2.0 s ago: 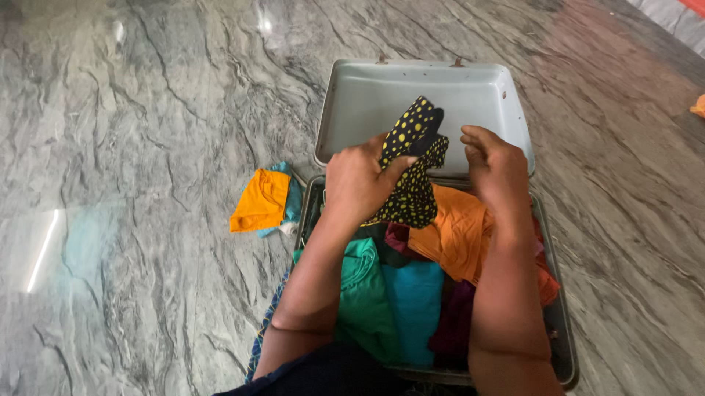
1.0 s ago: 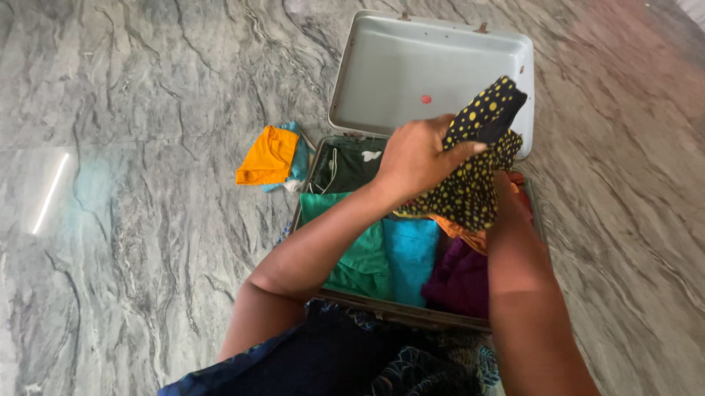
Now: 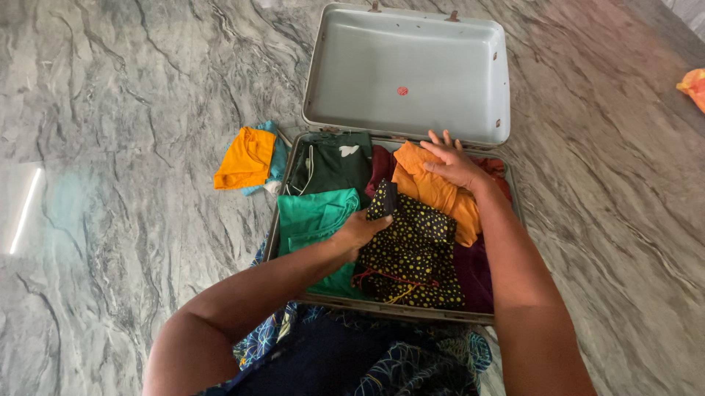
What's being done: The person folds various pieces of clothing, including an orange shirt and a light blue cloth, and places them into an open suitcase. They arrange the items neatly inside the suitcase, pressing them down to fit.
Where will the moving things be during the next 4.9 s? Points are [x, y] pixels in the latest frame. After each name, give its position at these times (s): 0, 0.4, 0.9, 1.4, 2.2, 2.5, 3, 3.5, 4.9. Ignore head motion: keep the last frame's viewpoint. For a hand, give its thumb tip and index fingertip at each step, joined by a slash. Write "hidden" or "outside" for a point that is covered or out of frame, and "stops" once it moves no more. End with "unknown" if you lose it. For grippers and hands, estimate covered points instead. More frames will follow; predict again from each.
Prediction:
left hand: [390, 219]/[390, 217] [392, 223]/[379, 184] [418, 268]/[429, 228] [423, 270]/[434, 228] [428, 267]/[436, 224] [427, 268]/[434, 226] [428, 268]/[436, 226] [395, 196]/[391, 173] [268, 167]/[252, 153]

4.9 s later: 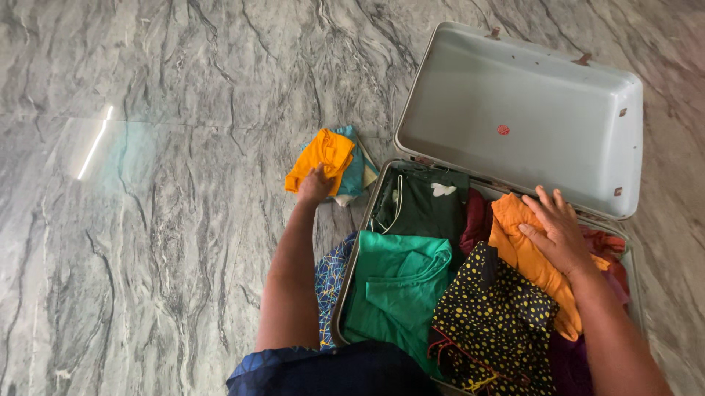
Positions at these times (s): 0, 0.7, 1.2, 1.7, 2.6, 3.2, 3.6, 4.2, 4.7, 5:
bright yellow-orange shirt: [321, 162] [321, 161] [299, 148] [472, 71] [522, 175] [538, 136] [513, 153] stops
left hand: [335, 178]/[321, 159] [328, 181]/[322, 161] [297, 151]/[301, 146] [447, 95]/[447, 85] [512, 171]/[505, 153] [549, 179]/[551, 138] [522, 189]/[523, 160] [520, 194]/[532, 161] stops
right hand: [521, 227]/[526, 196] [520, 226]/[525, 195] [520, 226]/[525, 195] [517, 228]/[525, 197] [517, 229]/[524, 199] [567, 127]/[536, 119] [546, 151]/[517, 145] [548, 158]/[514, 149] stops

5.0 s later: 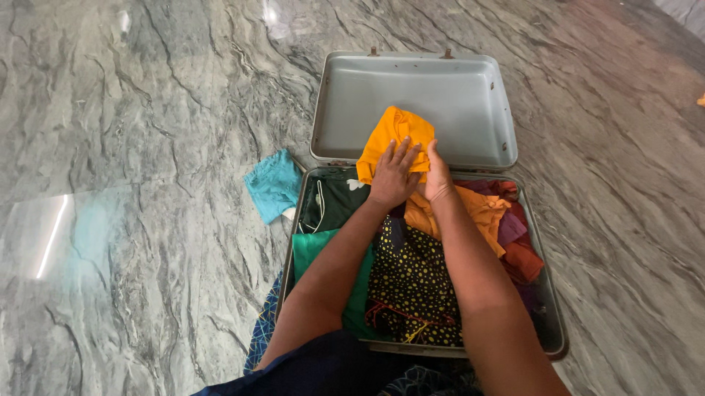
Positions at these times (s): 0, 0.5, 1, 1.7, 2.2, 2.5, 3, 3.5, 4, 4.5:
bright yellow-orange shirt: [397, 145] [398, 145] [397, 145] [398, 140] [407, 134] stops
left hand: [418, 175]/[418, 145] [421, 175]/[420, 145] [420, 175]/[414, 139] [423, 175]/[424, 134] [436, 158]/[426, 126] [431, 157]/[422, 123] [406, 156]/[407, 113] stops
right hand: [435, 140]/[411, 138] [439, 141]/[414, 140] [438, 141]/[414, 139] [446, 130]/[413, 127] [453, 119]/[426, 116] [449, 119]/[422, 115] [439, 121]/[416, 112] [429, 128]/[413, 118] stops

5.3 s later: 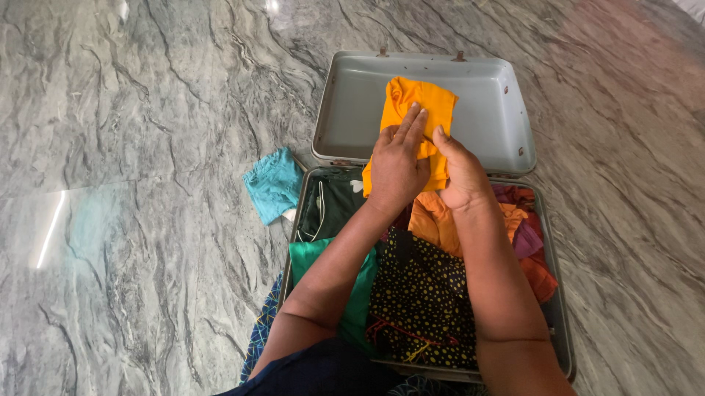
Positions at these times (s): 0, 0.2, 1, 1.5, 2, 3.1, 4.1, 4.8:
bright yellow-orange shirt: [414, 134] [414, 134] [435, 144] [423, 178] [424, 176] [439, 176] stops
left hand: [418, 158]/[423, 112] [418, 159]/[423, 111] [383, 118]/[385, 95] [363, 143]/[372, 138] [371, 131]/[372, 128] [444, 190]/[434, 157] [448, 194]/[437, 160] unknown
right hand: [442, 127]/[424, 116] [442, 127]/[423, 116] [486, 118]/[465, 114] [474, 164]/[463, 163] stops

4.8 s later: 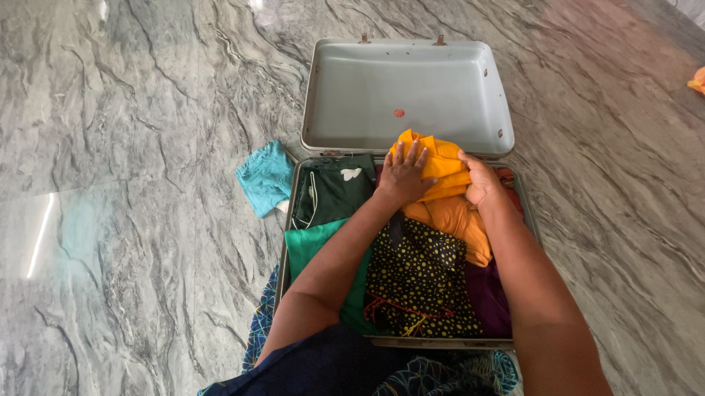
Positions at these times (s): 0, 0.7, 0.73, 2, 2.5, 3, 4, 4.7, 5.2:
bright yellow-orange shirt: [430, 166] [429, 166] [430, 165] [428, 165] [428, 163] [428, 160] [442, 191] [434, 213] [435, 213]
right hand: [460, 151]/[451, 150] [460, 151]/[451, 149] [460, 151]/[451, 149] [459, 148]/[448, 148] [463, 142]/[440, 148] [465, 142]/[442, 147] [467, 144]/[442, 152] [463, 145]/[440, 153] [440, 142]/[425, 137]

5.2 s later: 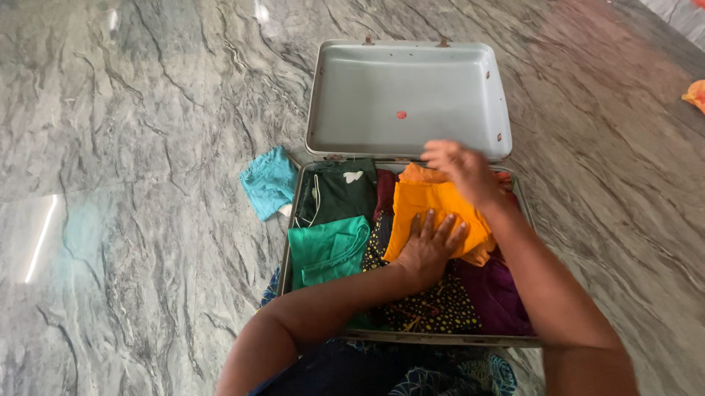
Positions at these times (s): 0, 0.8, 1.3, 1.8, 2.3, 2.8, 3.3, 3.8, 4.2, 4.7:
bright yellow-orange shirt: [436, 220] [439, 218] [431, 218] [424, 218] [425, 216] [425, 216] [425, 216] [425, 216] [436, 218] [489, 218]
left hand: [442, 258]/[461, 226] [449, 273]/[441, 217] [430, 234]/[423, 204] [412, 213]/[399, 186] [410, 208]/[400, 184] [410, 209]/[399, 183] [411, 210]/[399, 183] [409, 211]/[397, 185] [405, 213]/[401, 192] [400, 196]/[403, 185]
right hand: [442, 150]/[428, 146] [405, 212]/[404, 182] [420, 204]/[425, 175] [422, 203]/[430, 173] [429, 200]/[437, 171] [433, 198]/[440, 171] [431, 198]/[440, 171] [440, 197]/[441, 172] [434, 255]/[420, 220] [506, 222]/[497, 223]

